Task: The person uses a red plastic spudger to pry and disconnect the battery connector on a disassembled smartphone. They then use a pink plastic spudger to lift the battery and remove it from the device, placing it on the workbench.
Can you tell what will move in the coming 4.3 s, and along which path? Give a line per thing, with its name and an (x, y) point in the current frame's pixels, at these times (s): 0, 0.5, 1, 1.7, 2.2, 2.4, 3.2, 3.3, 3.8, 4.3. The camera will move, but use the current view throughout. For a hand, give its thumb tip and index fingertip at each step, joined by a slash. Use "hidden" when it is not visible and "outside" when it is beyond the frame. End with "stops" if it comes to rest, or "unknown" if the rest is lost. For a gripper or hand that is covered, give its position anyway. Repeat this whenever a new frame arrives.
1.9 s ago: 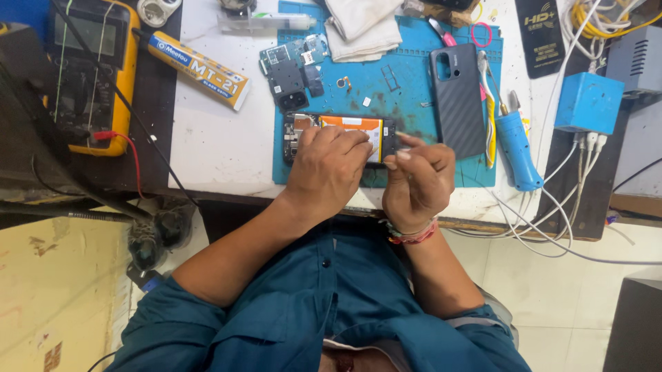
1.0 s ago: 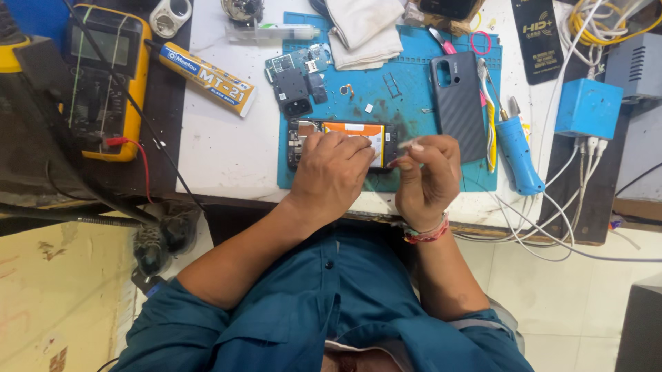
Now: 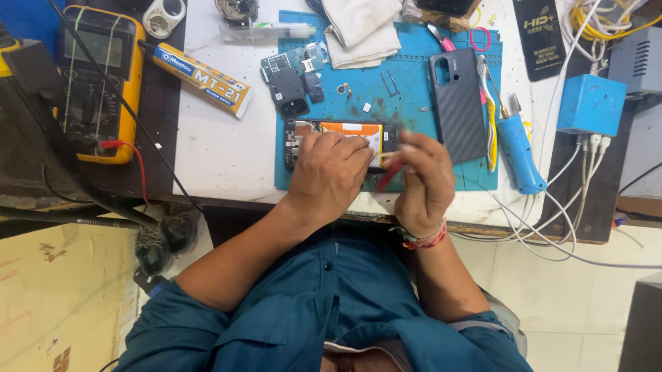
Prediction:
small red screwdriver: (389, 177) (380, 216) (380, 216) (380, 216) (380, 216) (383, 213) (487, 97) (489, 100) (479, 102) (467, 103)
pink flat pry tool with metal blade: (447, 45) (447, 45) (447, 45) (447, 45) (447, 45) (447, 45) (447, 45) (447, 45) (446, 53) (426, 128)
dark grey phone back cover: (457, 105) (457, 105) (457, 105) (457, 105) (457, 105) (457, 105) (457, 105) (457, 105) (428, 123) (430, 108)
left hand: (370, 160)/(373, 149) (365, 158)/(367, 150) (344, 193)/(354, 182) (334, 134)/(325, 134) (324, 126)/(326, 116) (382, 232)/(360, 209) (363, 179)/(357, 141) (363, 176)/(358, 142) (361, 176)/(355, 142) (362, 176)/(361, 128)
right hand: (403, 160)/(401, 146) (388, 148)/(382, 126) (398, 145)/(402, 126) (398, 146)/(403, 128) (400, 142)/(405, 123) (402, 141)/(406, 125) (493, 110)/(499, 99) (484, 97)/(490, 83) (446, 57)/(459, 58) (405, 139)/(439, 94)

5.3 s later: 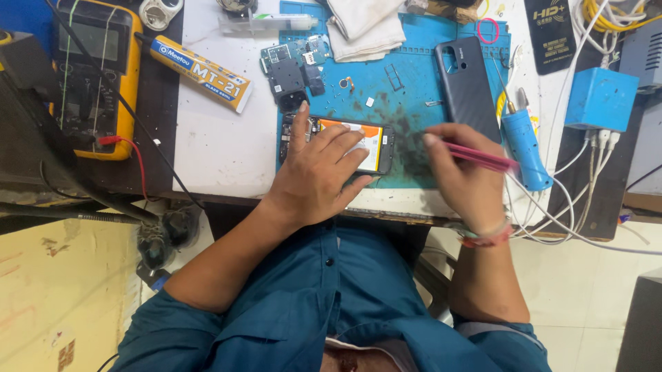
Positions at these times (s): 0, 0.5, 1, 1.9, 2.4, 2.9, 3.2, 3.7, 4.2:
pink flat pry tool with metal blade: (474, 156) (470, 144) (453, 126) (456, 90) (478, 86) (397, 135) (395, 129) (393, 117) (415, 111)
small black plastic speaker cover: (387, 151) (387, 151) (387, 151) (387, 151) (387, 123) (428, 52) stops
left hand: (367, 180)/(362, 151) (365, 179)/(362, 154) (366, 178)/(363, 155) (375, 179)/(370, 147) (387, 131)/(375, 127) (359, 146)/(363, 119) (356, 175)/(353, 166) stops
right hand: (432, 136)/(433, 133) (413, 136)/(414, 125) (401, 131)/(405, 122) (411, 119)/(411, 117) (439, 97)/(428, 108) (392, 145)/(395, 138) (388, 141)/(393, 136) (388, 137)/(394, 138) (399, 137)/(395, 138)

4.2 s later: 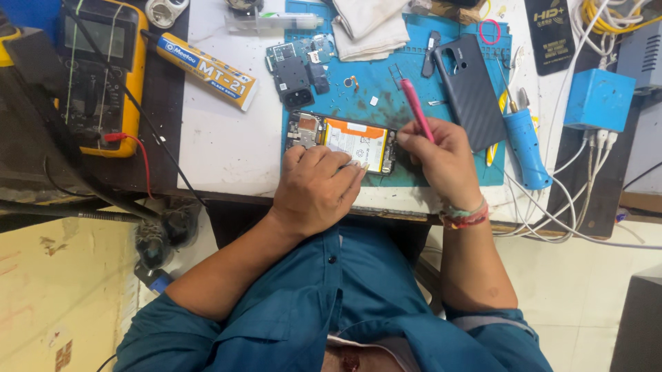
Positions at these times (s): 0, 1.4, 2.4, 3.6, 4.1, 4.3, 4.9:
disassembled smartphone with orange and white battery: (340, 143) (338, 144) (334, 142) (370, 144) (356, 153) stops
pink flat pry tool with metal blade: (418, 112) (311, 130) (322, 109) (464, 182) (478, 164) (466, 157) (461, 153)
left hand: (360, 176)/(356, 170) (312, 164)/(303, 136) (313, 174)/(296, 123) (390, 189)/(376, 95) (392, 190)/(388, 120) (377, 192)/(366, 108) (365, 189)/(347, 112)
right hand: (401, 137)/(397, 138) (320, 143)/(328, 131) (332, 131)/(338, 126) (438, 152)/(447, 143) (441, 149)/(446, 136) (425, 141)/(430, 131) (419, 134)/(425, 125)

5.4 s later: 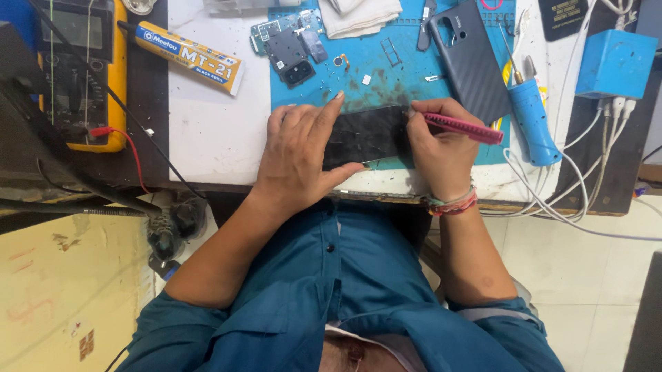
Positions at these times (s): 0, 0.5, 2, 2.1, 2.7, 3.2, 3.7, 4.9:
disassembled smartphone with orange and white battery: (352, 137) (363, 137) (376, 134) (375, 131) (354, 135) (335, 125) (331, 124) (300, 126)
pink flat pry tool with metal blade: (460, 127) (503, 114) (512, 192) (500, 188) (422, 214) (385, 204) (407, 180) (414, 194)
left hand: (360, 171)/(337, 94) (374, 169)/(365, 93) (389, 157)/(356, 101) (389, 156)/(351, 100) (368, 176)/(327, 101) (362, 157)/(312, 93) (339, 174)/(298, 96) (346, 167)/(313, 93)
right hand: (414, 109)/(415, 105) (439, 112)/(444, 105) (420, 168)/(433, 164) (415, 169)/(430, 162) (362, 175)/(386, 172) (349, 172)/(357, 167) (370, 170)/(383, 131) (377, 157)/(382, 136)

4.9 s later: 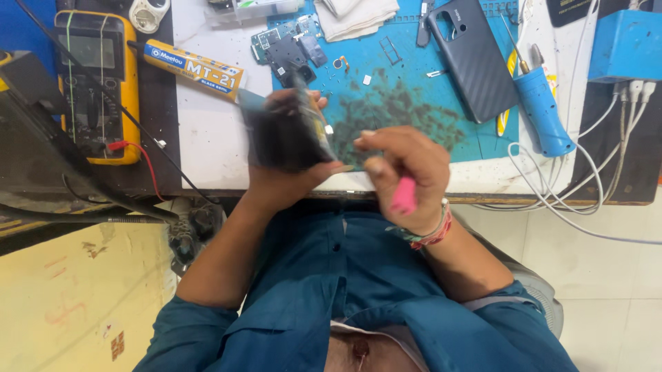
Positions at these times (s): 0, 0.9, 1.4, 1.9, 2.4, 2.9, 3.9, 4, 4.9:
disassembled smartphone with orange and white battery: (292, 129) (294, 114) (297, 120) (310, 120) (303, 143) (336, 162) (346, 168) (345, 172) (353, 178)
pink flat pry tool with metal blade: (404, 193) (353, 224) (349, 235) (362, 193) (354, 194) (378, 207) (407, 89) stops
left hand: (339, 168)/(303, 96) (307, 154)/(309, 96) (311, 163)/(313, 99) (326, 172)/(320, 96) (298, 171)/(326, 102) (205, 153)/(344, 112) (318, 146)/(365, 126) (319, 147)/(367, 127) (334, 168)/(370, 132)
right hand: (368, 157)/(371, 136) (354, 178)/(359, 162) (346, 187)/(350, 166) (337, 192)/(360, 137) (325, 199)/(355, 146) (352, 201)/(371, 138) (340, 167)/(348, 153) (341, 171)/(348, 158) (360, 174)/(379, 155)

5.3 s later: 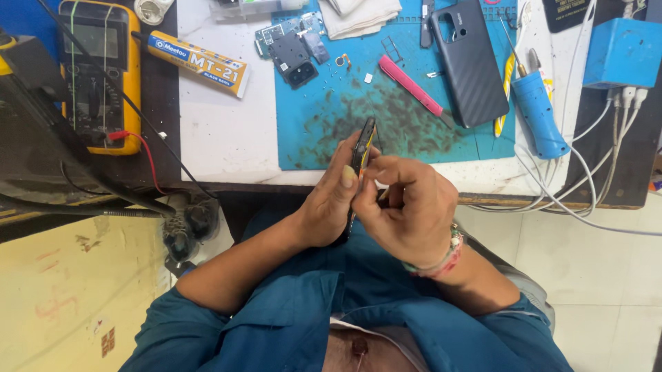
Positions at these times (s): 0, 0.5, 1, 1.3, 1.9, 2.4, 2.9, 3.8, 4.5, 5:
disassembled smartphone with orange and white battery: (361, 174) (366, 186) (359, 190) (357, 195) (357, 194) (355, 190) (354, 199) (354, 206) (358, 198) (357, 210)
left hand: (350, 173)/(368, 131) (358, 175)/(381, 137) (367, 184)/(394, 152) (359, 190)/(392, 156) (367, 186)/(394, 154) (359, 175)/(390, 139) (354, 191)/(389, 161) (361, 194)/(389, 166) (370, 192)/(391, 164) (365, 209)/(391, 183)
right hand: (365, 177)/(386, 170) (365, 197)/(375, 189) (360, 189)/(375, 196) (362, 197)/(379, 201) (364, 201)/(375, 201) (346, 198)/(362, 201) (348, 206)/(362, 218) (353, 206)/(366, 224) (344, 211)/(359, 215) (353, 218)/(363, 225)

